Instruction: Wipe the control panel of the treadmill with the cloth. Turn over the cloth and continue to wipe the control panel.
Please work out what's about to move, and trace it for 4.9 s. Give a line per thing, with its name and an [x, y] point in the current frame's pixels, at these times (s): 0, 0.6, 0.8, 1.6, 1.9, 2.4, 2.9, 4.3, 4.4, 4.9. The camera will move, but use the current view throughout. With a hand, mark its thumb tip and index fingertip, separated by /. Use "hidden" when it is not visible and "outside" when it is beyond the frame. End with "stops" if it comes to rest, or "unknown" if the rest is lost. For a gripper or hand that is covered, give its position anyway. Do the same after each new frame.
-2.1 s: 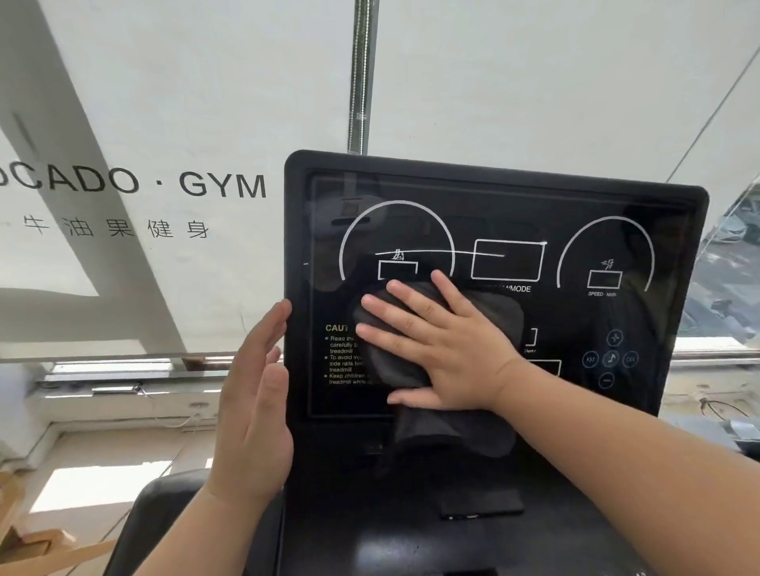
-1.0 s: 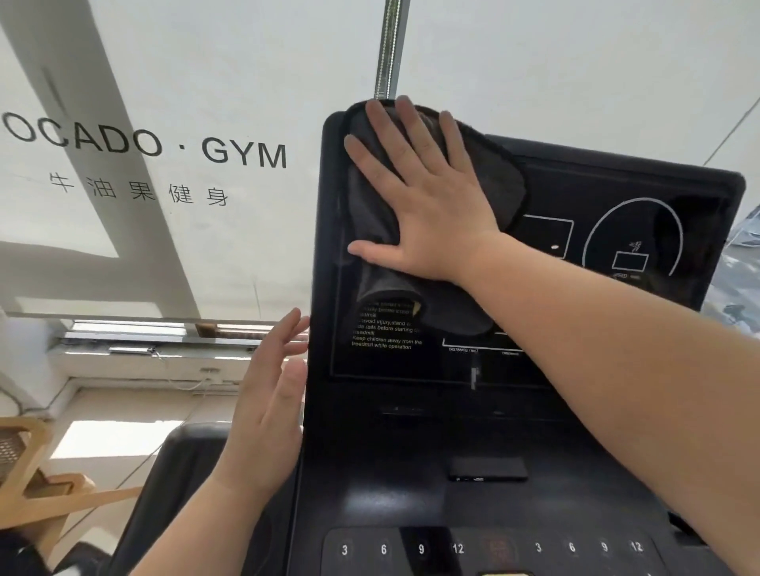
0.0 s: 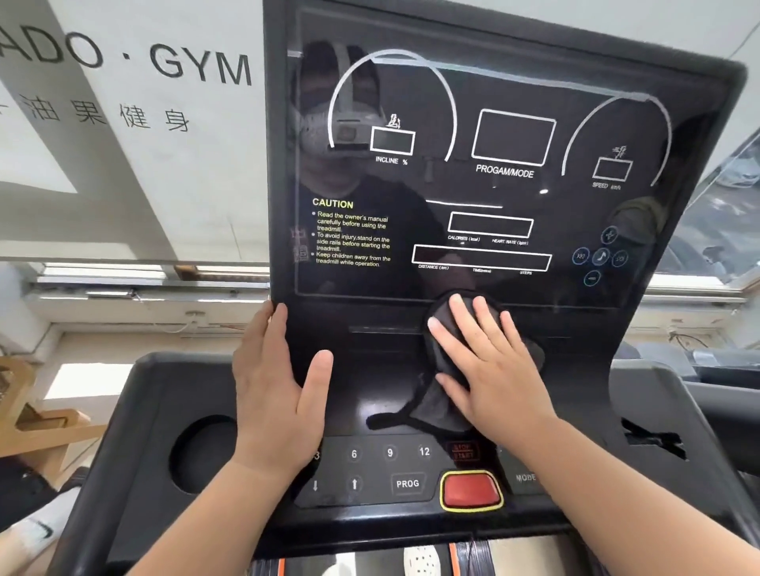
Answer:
yellow and dark gray cloth: [469, 368] [428, 391] [469, 390] [460, 391] [412, 400] [482, 380] [469, 308] [573, 415] [590, 403] [626, 426]
left hand: [317, 352]/[280, 306] [371, 375]/[334, 321] [380, 382]/[345, 330] [351, 388]/[327, 339] [317, 385]/[306, 340] [374, 394]/[358, 346] [389, 353]/[374, 305] [516, 368]/[505, 357] [528, 346]/[526, 343] [583, 491]/[576, 485]
right hand: [443, 370]/[438, 316] [410, 395]/[415, 339] [471, 389]/[496, 329] [454, 371]/[484, 332] [331, 388]/[342, 328] [483, 356]/[525, 312] [401, 314]/[433, 243] [586, 383]/[626, 381] [608, 359]/[649, 358] [668, 473]/[670, 475]

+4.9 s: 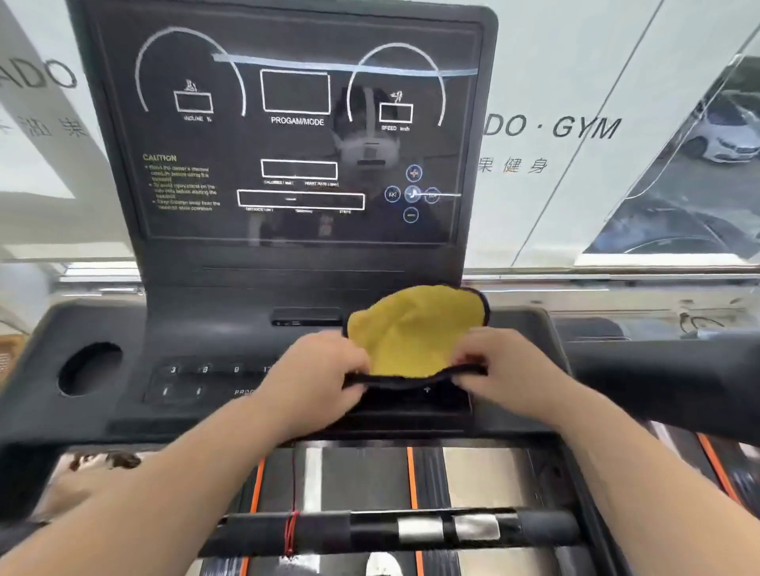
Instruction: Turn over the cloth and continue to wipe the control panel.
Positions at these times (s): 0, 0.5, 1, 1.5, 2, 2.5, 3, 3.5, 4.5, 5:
yellow and dark gray cloth: [416, 335] [409, 394] [409, 377] [394, 385] [400, 368] [423, 368] [442, 394] [374, 384] [273, 384] [239, 373]
left hand: [364, 385]/[363, 382] [381, 334]/[381, 321] [368, 308]/[362, 307] [273, 355]/[260, 343] [273, 361]/[260, 350] [272, 361]/[258, 351] [273, 362]/[257, 351] [265, 362]/[261, 350] [154, 350]/[159, 334] [116, 350]/[127, 334]
right hand: [460, 378]/[454, 376] [420, 355]/[432, 352] [387, 350]/[444, 324] [344, 395]/[356, 339] [336, 357]/[375, 306] [364, 340]/[421, 292] [396, 405]/[404, 353] [318, 380]/[348, 332] [219, 363]/[281, 323] [187, 360]/[246, 312]

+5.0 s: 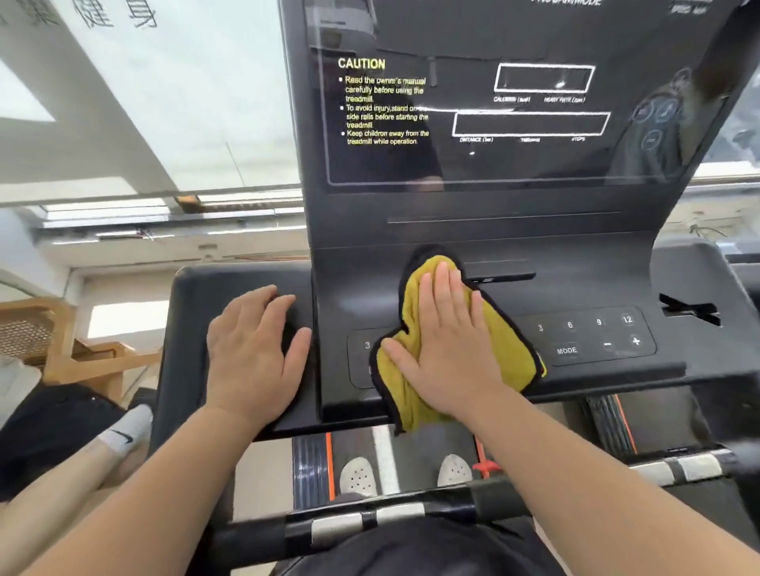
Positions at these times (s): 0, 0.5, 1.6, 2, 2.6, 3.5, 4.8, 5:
yellow and dark gray cloth: [451, 344] [422, 340] [380, 334] [369, 259] [462, 298] [513, 289] [717, 26] [654, 133]
left hand: [301, 330]/[286, 306] [282, 320]/[280, 299] [282, 266]/[299, 242] [291, 248]/[290, 214] [353, 257]/[305, 204] [422, 294]/[397, 226] [551, 193]/[539, 124] [545, 202]/[538, 134]
right hand: [388, 334]/[429, 272] [363, 324]/[392, 253] [312, 327]/[340, 250] [321, 230]/[350, 137] [456, 267]/[509, 206] [469, 238]/[548, 196] [633, 23]/outside [566, 161]/[630, 38]

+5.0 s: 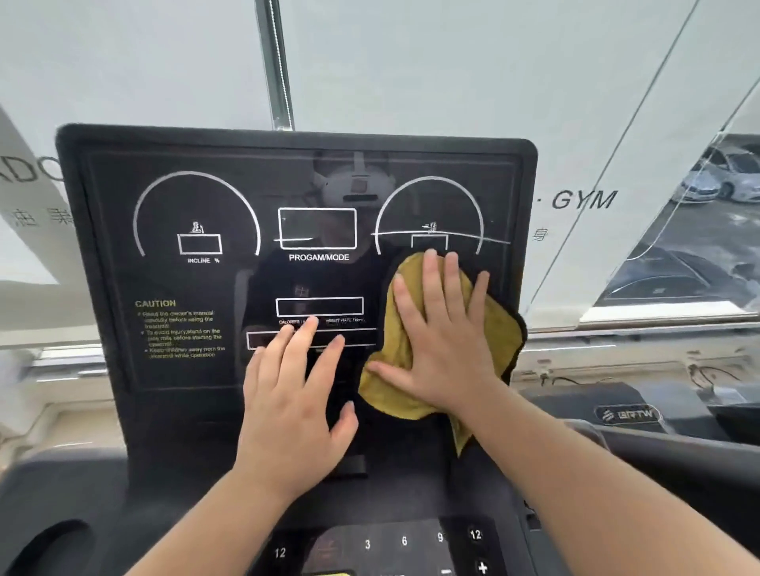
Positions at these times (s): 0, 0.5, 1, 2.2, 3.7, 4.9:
yellow and dark gray cloth: [442, 342] [456, 234] [477, 304] [394, 263] [428, 251] [257, 289]
left hand: [344, 405]/[332, 344] [342, 407]/[331, 349] [339, 408]/[328, 352] [282, 389]/[258, 331] [252, 395]/[245, 366] [141, 389]/[133, 343]
right hand: [371, 363]/[402, 271] [394, 213]/[480, 119] [423, 296]/[477, 203] [314, 260]/[394, 163] [346, 234]/[412, 144] [185, 290]/[206, 195]

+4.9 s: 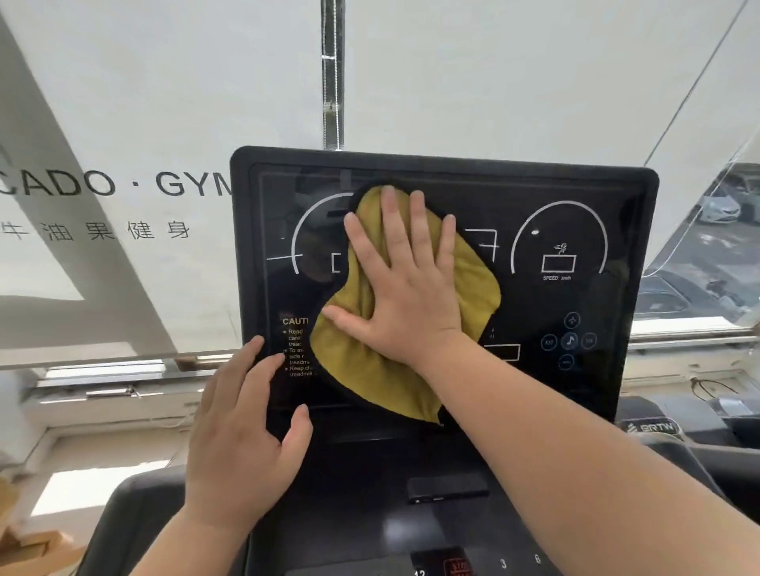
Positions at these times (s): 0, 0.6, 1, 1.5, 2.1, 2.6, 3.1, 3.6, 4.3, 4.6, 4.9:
yellow and dark gray cloth: [401, 306] [462, 278] [353, 327] [400, 268] [340, 395] [319, 317] [448, 398] [350, 394] [537, 423] [569, 495] outside
left hand: [299, 408]/[277, 361] [273, 421]/[271, 373] [256, 416]/[257, 408] [261, 477]/[266, 435] [237, 468]/[229, 444] [224, 467]/[220, 420] [284, 467]/[246, 388] [277, 467]/[250, 386] [455, 494]/[431, 424] [535, 534]/[506, 479] outside/[517, 560]
right hand: [330, 307]/[356, 215] [394, 255]/[445, 173] [287, 337]/[278, 260] [331, 257]/[358, 171] [284, 411]/[270, 340] [236, 335]/[273, 230] [384, 408]/[409, 315] [284, 394]/[302, 318] [483, 417]/[513, 350] [523, 483]/[570, 410] [564, 569]/[567, 491]

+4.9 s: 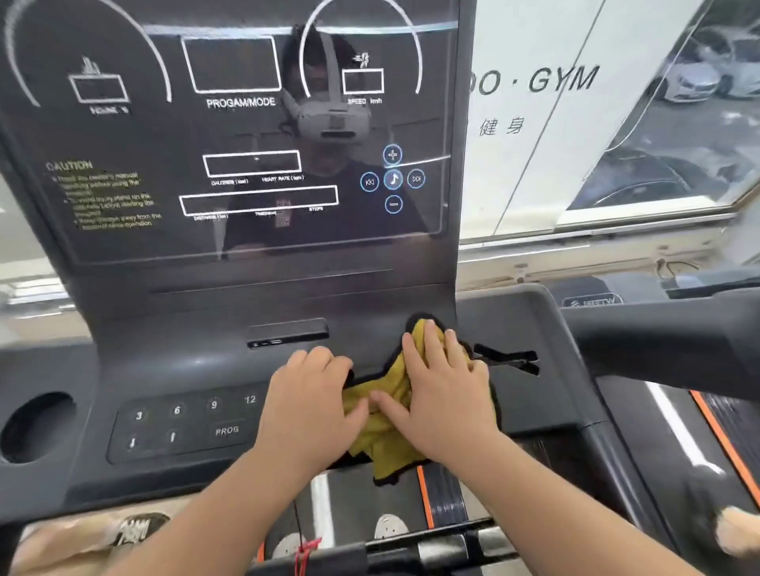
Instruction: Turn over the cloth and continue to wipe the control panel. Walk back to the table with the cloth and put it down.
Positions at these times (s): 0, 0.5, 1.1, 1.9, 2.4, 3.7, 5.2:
yellow and dark gray cloth: [418, 401] [409, 413] [470, 562] outside hidden hidden hidden
left hand: [364, 403]/[344, 385] [343, 389]/[337, 399] [409, 548]/[460, 450] outside unknown
right hand: [374, 387]/[407, 331] [451, 382]/[465, 379] outside/[560, 547] unknown

